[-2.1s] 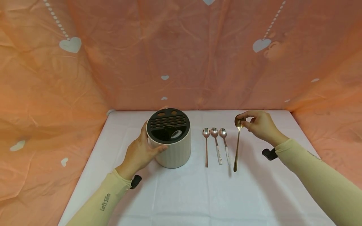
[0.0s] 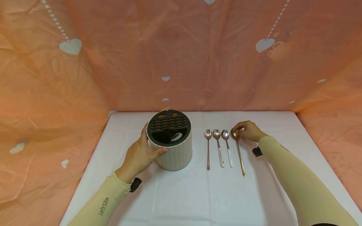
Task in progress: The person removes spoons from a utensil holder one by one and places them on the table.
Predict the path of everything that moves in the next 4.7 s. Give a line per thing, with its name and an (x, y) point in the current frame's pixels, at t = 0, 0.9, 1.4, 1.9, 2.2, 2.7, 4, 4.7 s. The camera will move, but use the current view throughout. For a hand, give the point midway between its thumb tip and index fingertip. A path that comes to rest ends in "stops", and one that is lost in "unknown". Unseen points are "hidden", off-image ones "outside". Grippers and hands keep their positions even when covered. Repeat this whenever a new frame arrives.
right hand: (233, 133) (232, 132) (233, 131) (235, 130) (235, 125) (212, 125) (178, 135) (172, 137)

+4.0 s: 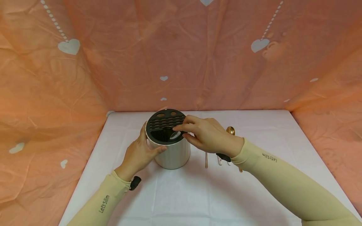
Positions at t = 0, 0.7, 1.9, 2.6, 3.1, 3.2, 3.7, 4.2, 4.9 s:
silver spoon with black handle: (175, 135) (173, 135) (170, 133) (178, 118) (197, 107) (201, 106) (221, 118) (232, 131) (245, 140)
right hand: (177, 134) (171, 135) (173, 124) (189, 100) (214, 86) (220, 84) (231, 94) (238, 107) (245, 118)

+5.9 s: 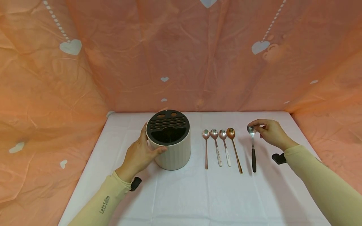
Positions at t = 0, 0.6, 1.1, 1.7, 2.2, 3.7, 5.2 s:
silver spoon with black handle: (253, 148) (254, 149) (253, 147) (252, 146) (249, 146) (246, 144) (245, 150)
right hand: (250, 128) (248, 129) (246, 129) (243, 130) (241, 132) (237, 132) (243, 124)

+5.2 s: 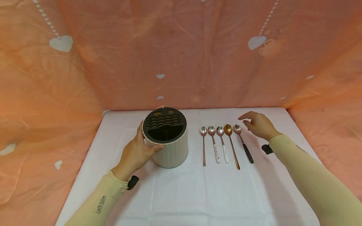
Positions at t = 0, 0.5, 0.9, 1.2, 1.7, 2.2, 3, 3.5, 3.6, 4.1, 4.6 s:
gold spoon with dark green handle: hidden hidden hidden hidden hidden hidden (166, 133) (166, 132) (166, 131) (166, 127) (179, 109)
right hand: (240, 121) (225, 117) (212, 120) (202, 121) (182, 125) (171, 129) (167, 131) (168, 126) (168, 125) (169, 116) (183, 94)

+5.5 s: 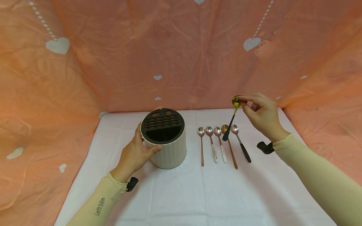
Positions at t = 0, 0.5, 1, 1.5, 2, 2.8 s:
gold spoon with dark green handle: (232, 118) (249, 128) (256, 136) (257, 143) (255, 143) (253, 144)
right hand: (239, 101) (253, 112) (254, 121) (250, 127) (247, 129) (246, 131)

